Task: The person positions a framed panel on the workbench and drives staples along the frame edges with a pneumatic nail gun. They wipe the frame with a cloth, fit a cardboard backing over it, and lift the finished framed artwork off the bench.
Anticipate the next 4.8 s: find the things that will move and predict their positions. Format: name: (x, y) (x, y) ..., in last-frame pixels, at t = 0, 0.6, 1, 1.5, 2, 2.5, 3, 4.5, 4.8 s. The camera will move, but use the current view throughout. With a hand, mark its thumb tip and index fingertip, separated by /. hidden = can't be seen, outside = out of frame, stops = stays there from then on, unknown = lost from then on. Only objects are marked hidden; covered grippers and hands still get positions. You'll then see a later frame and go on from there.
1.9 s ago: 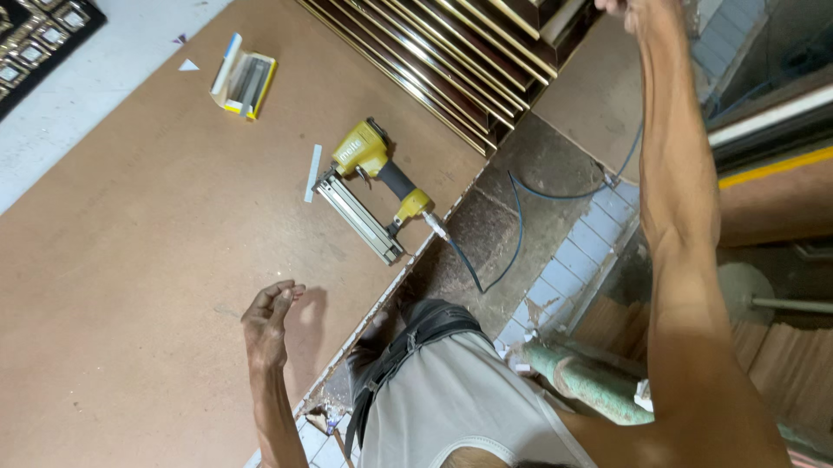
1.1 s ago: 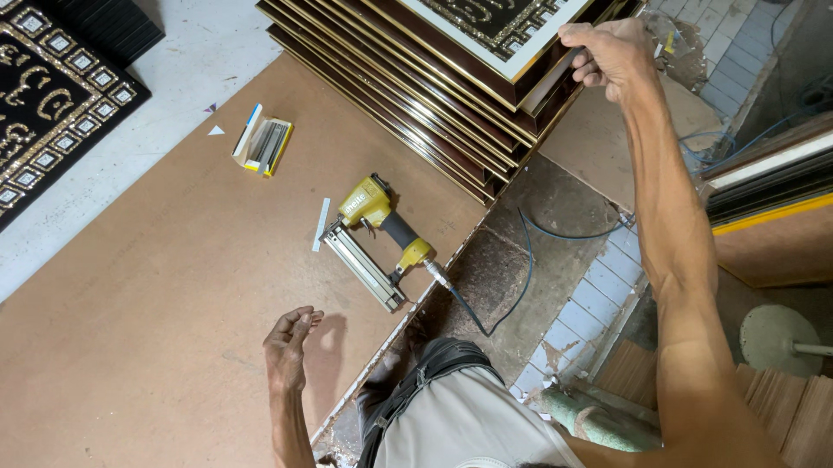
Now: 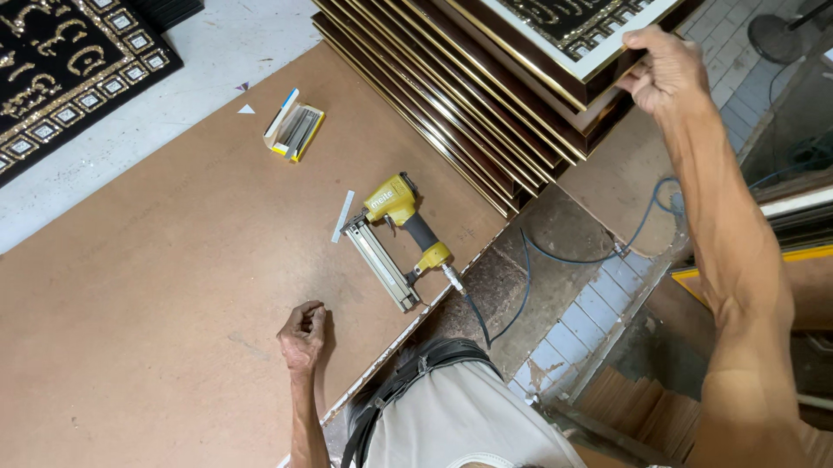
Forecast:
gold-trimmed framed calligraphy artwork: (573, 23) outside (680, 73) (779, 171) outside outside outside outside outside
left hand: (320, 309)/(315, 303) (321, 308)/(319, 301) (318, 308)/(315, 302) (321, 313)/(318, 305) (330, 322)/(331, 316) (317, 337)/(322, 330) (279, 321)/(280, 317) (276, 293)/(269, 291) (275, 301)/(268, 299)
right hand: (631, 37)/(635, 26) outside unknown

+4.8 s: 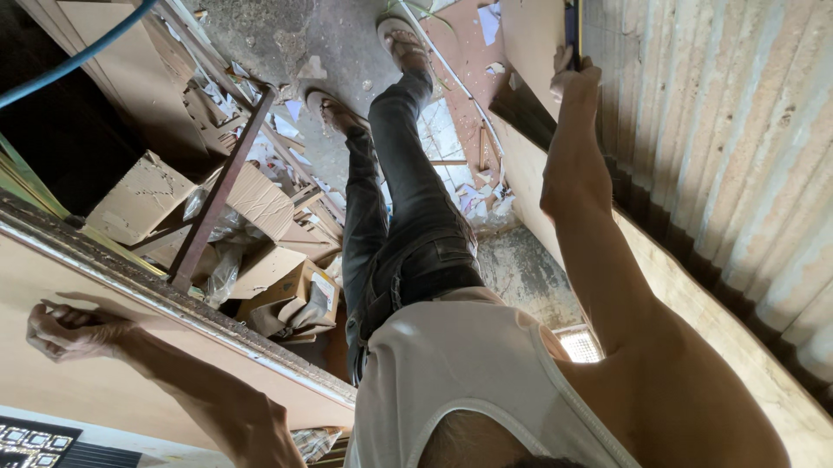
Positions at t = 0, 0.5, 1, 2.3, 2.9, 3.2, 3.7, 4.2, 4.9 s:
dark frame with glass and white inner border: hidden hidden hidden outside outside (154, 433) (189, 309) (157, 392) (157, 392)
plaid cloth: hidden hidden hidden outside outside outside outside outside (44, 407)
left hand: (10, 325)/(21, 319) (29, 307)/(31, 296) (138, 305)/(132, 296) outside outside (288, 455)/(274, 453) (296, 386)/(286, 393) (260, 455)/(257, 452) (252, 403)/(245, 401)
right hand: (590, 45)/(573, 36) (598, 39)/(583, 47) (195, 22)/(184, 7) outside outside (61, 407)/(36, 389) (147, 289)/(151, 274) (205, 410)/(187, 399) (94, 314)/(68, 300)

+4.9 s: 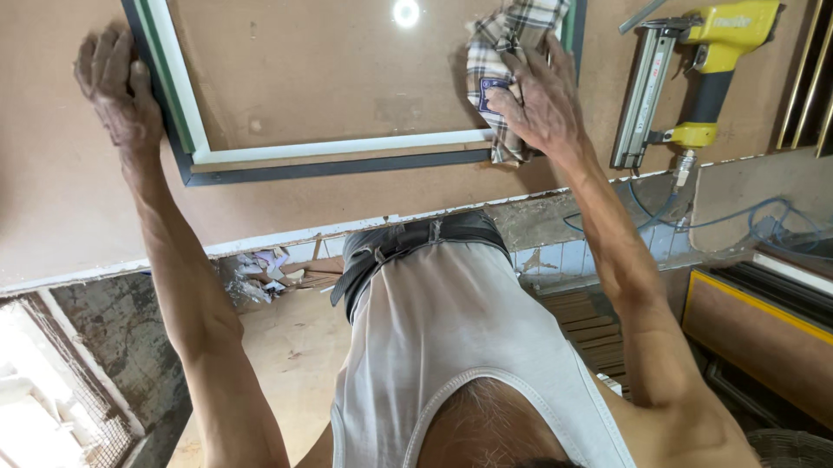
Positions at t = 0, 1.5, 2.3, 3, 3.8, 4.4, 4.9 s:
plaid cloth: (510, 72) (479, 80) (500, 65) (489, 24) stops
left hand: (128, 41)/(121, 15) (160, 50)/(155, 31) (429, 108)/(425, 74) (429, 113)/(429, 92) (403, 109)/(396, 76) (407, 103)/(398, 72) (405, 103)/(397, 72)
right hand: (493, 94)/(503, 58) (496, 72)/(524, 21) (522, 75)/(530, 36) (520, 66)/(529, 32) (457, 80)/(451, 74) (461, 83)/(456, 74) (466, 75)/(457, 69)

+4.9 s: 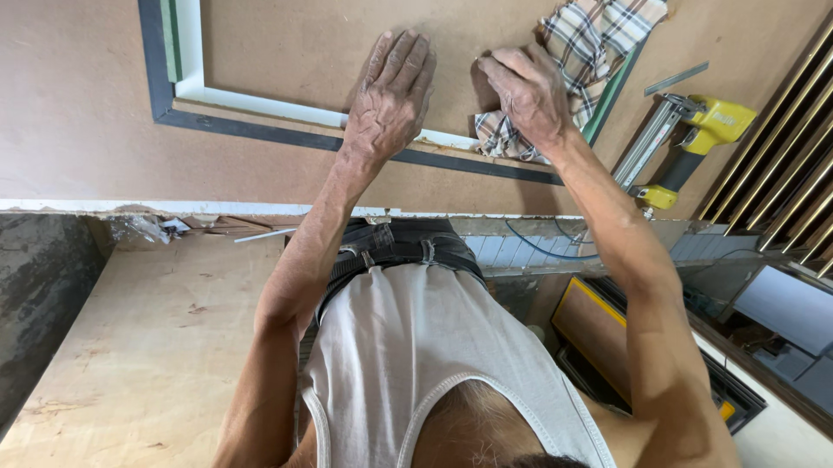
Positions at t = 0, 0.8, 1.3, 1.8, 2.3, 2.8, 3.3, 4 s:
left hand: (426, 86)/(428, 49) (427, 81)/(423, 45) (428, 79)/(425, 41) (429, 82)/(428, 45) (428, 80)/(426, 44) (427, 79)/(424, 42) (423, 84)/(419, 47) (415, 82)/(410, 43)
right hand: (491, 76)/(486, 68) (486, 68)/(481, 58) (474, 88)/(468, 74) (475, 89)/(471, 75) (470, 87)/(466, 72) (483, 72)/(477, 57) (483, 78)/(478, 58) (466, 89)/(467, 60)

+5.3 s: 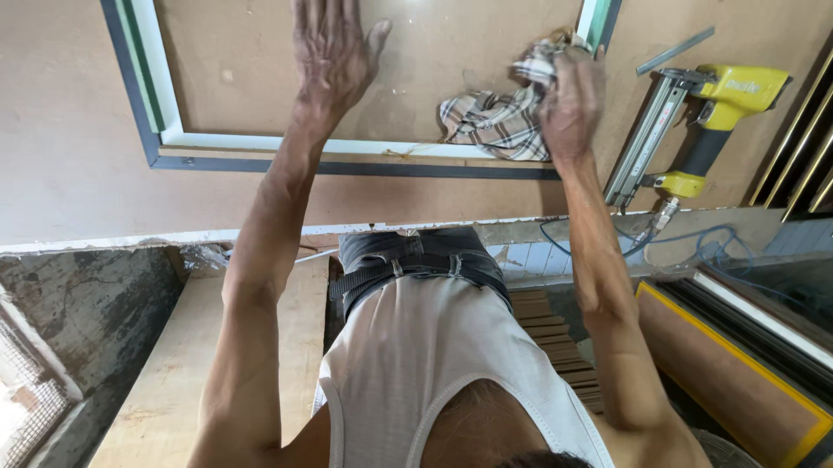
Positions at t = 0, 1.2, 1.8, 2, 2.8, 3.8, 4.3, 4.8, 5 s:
plaid cloth: (514, 107) (593, 147) (592, 148) (592, 145) (595, 140) stops
left hand: (389, 29)/outside (406, 145)/(421, 95) (414, 110)/(429, 74) (423, 110)/(425, 70) (421, 122)/(423, 92) (425, 104)/(426, 79) (428, 95)/(428, 73) (420, 100)/(422, 70) (470, 120)/(466, 70)
right hand: (555, 73)/(566, 46) (564, 140)/(588, 114) (561, 141)/(583, 117) (557, 142)/(583, 118) (559, 135)/(586, 111) stops

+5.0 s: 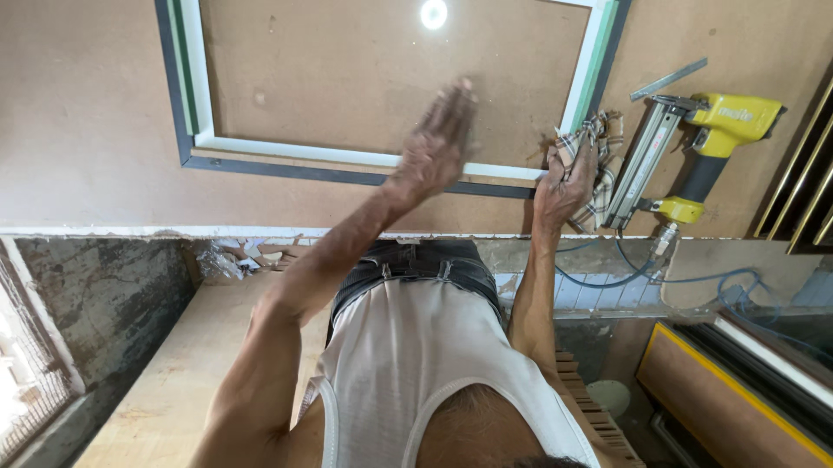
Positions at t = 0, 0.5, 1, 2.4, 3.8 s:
plaid cloth: (592, 161) (595, 158) (533, 83) (340, 40) (313, 115)
left hand: (474, 143)/(472, 96) (374, 102)/(359, 71) unknown
right hand: (560, 155)/(587, 135) (586, 157)/(601, 134) (501, 120)/(515, 83) (331, 97)/(336, 10) (328, 169)/(308, 115)

